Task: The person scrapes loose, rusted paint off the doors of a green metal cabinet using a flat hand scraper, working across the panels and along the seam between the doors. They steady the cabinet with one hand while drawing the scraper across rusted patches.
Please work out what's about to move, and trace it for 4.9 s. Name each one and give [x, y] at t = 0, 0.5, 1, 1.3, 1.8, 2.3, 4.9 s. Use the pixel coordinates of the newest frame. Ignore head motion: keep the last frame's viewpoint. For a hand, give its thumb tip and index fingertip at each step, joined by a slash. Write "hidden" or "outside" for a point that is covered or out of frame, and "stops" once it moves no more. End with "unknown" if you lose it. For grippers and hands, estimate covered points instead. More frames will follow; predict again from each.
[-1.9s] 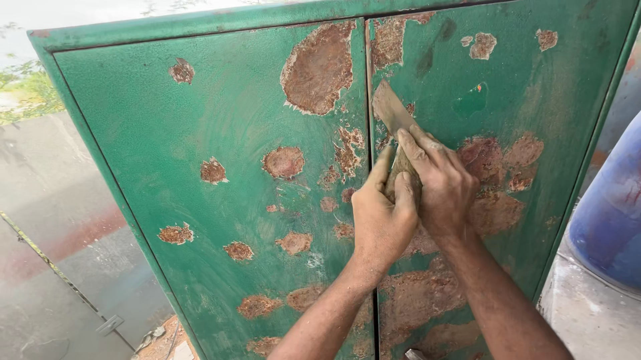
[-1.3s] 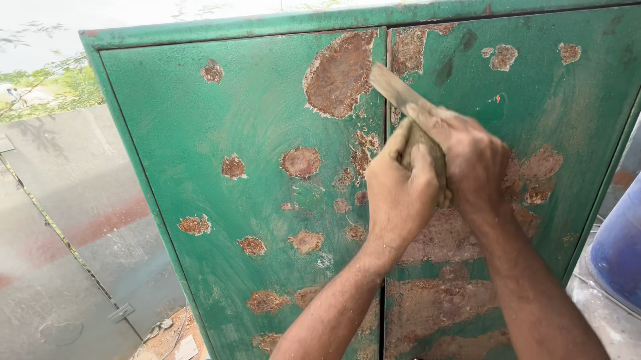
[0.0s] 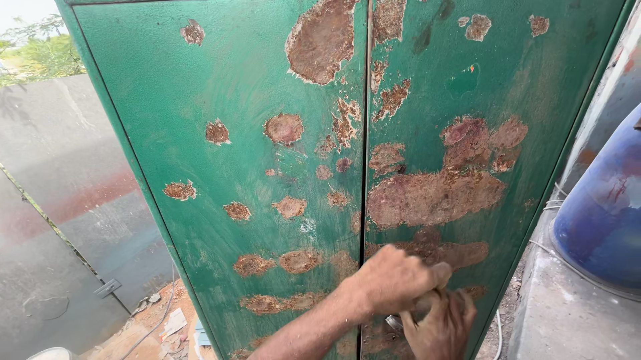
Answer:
flat metal hand scraper: [425, 300] [435, 181] [449, 20] [454, 19] [452, 27] [486, 65] [469, 55]
left hand: [429, 298]/[428, 280] [374, 168]/[352, 151] [348, 179]/[337, 157] [342, 179]/[328, 156] [321, 183]/[309, 161] [312, 197]/[302, 176] unknown

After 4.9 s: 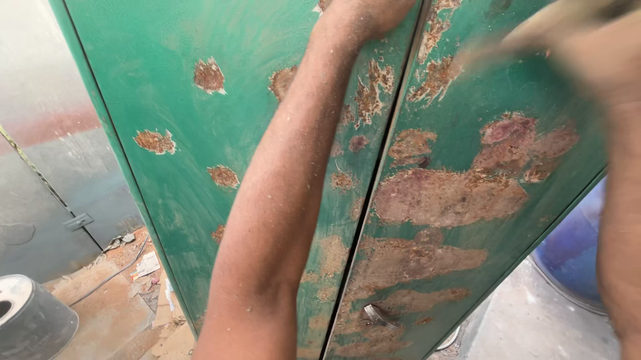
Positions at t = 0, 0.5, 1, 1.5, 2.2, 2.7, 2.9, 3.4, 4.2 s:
flat metal hand scraper: [541, 30] [503, 69] [499, 78] [474, 269] [441, 342] [448, 294] [487, 235] outside outside
right hand: [472, 82]/[526, 3] [473, 82]/[518, 42] [467, 97]/[525, 43] [486, 268]/[498, 263] [453, 347]/[455, 343] [448, 332]/[479, 342] [449, 295]/[511, 300] [600, 155]/[630, 133] [628, 123]/[639, 105]

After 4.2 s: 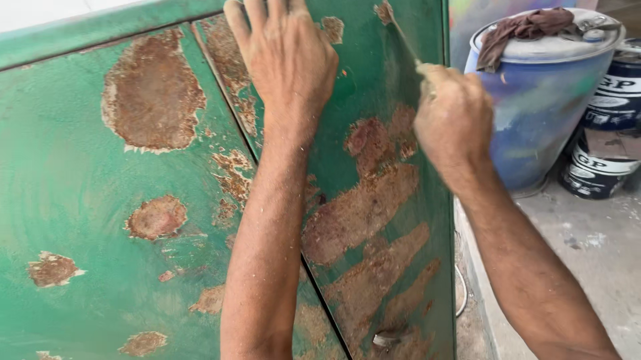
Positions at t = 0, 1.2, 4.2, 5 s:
flat metal hand scraper: [421, 68] [412, 186] [352, 40] [303, 37]
left hand: [304, 28]/outside [412, 257]/[448, 188] [140, 66]/[138, 29] [145, 76]/[142, 24]
right hand: [420, 84]/[417, 70] [436, 258]/[422, 249] outside [284, 16]/outside

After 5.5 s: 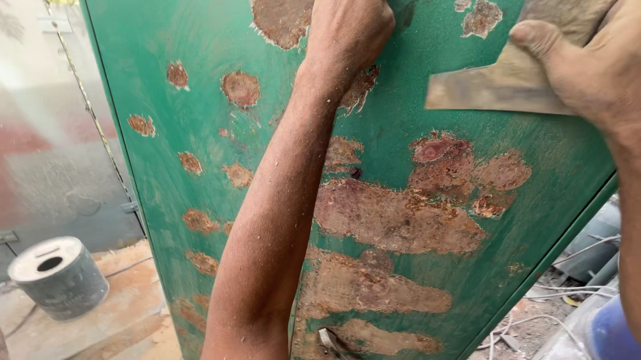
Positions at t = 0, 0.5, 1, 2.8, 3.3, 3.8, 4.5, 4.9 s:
flat metal hand scraper: [526, 70] [626, 55] outside [616, 100] [624, 109] [416, 310] outside [403, 350]
right hand: [512, 32]/outside [623, 61]/outside outside [592, 115]/[607, 92] [616, 139]/[638, 129] [408, 324]/[411, 305] outside outside

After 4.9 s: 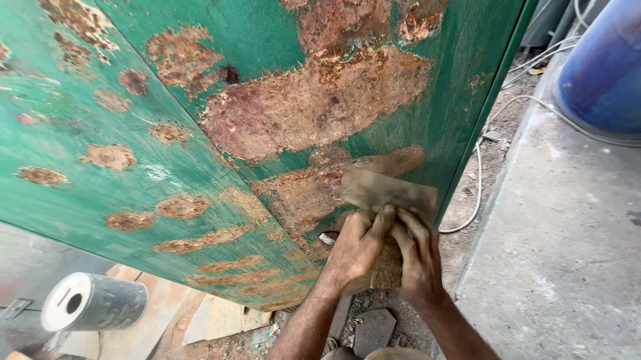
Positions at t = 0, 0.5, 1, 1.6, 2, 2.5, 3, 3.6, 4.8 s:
flat metal hand scraper: [388, 210] [393, 181] [453, 172] [439, 177] [399, 174] [489, 107] [351, 220] [353, 198] [359, 146]
left hand: [390, 206]/[395, 223] [415, 263]/[383, 187] [431, 234]/[431, 209] [434, 243]/[442, 171] [392, 220]/[403, 171] [447, 178]/[452, 128] [345, 245]/[348, 253] [349, 215]/[360, 220] [363, 130]/[382, 122]
right hand: [370, 256]/[394, 218] [376, 228]/[391, 189] [421, 201]/[441, 183] [422, 208]/[441, 185] [401, 201]/[424, 177] [459, 154]/[483, 126] [359, 238]/[359, 220] [368, 220]/[386, 202] [389, 148]/[393, 127]

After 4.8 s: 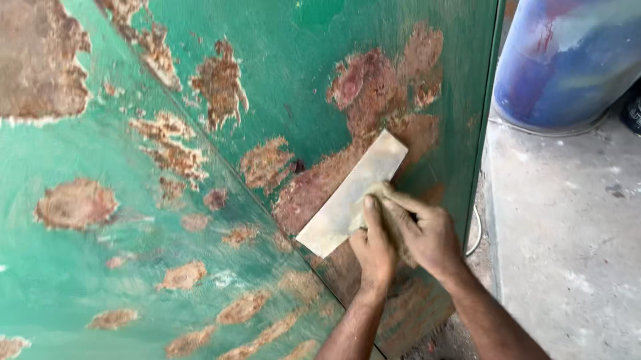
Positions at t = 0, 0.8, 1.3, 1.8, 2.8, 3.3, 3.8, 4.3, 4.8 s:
flat metal hand scraper: [366, 203] [407, 119] [408, 277] [409, 261] [394, 272] [403, 257] [446, 238] [426, 256] [430, 255]
left hand: [367, 188]/[378, 177] [418, 129]/[421, 115] [417, 283]/[429, 316] [426, 269]/[422, 273] [408, 283]/[405, 293] [417, 278]/[411, 277] [333, 290]/[315, 269] [345, 304]/[304, 268] [348, 304]/[308, 257]
right hand: [393, 197]/[389, 179] [435, 129]/[431, 120] [431, 297]/[425, 282] [429, 268]/[419, 262] [414, 284]/[409, 276] [410, 295]/[416, 270] [452, 262]/[460, 252] [441, 270]/[461, 257] [441, 274]/[449, 272]

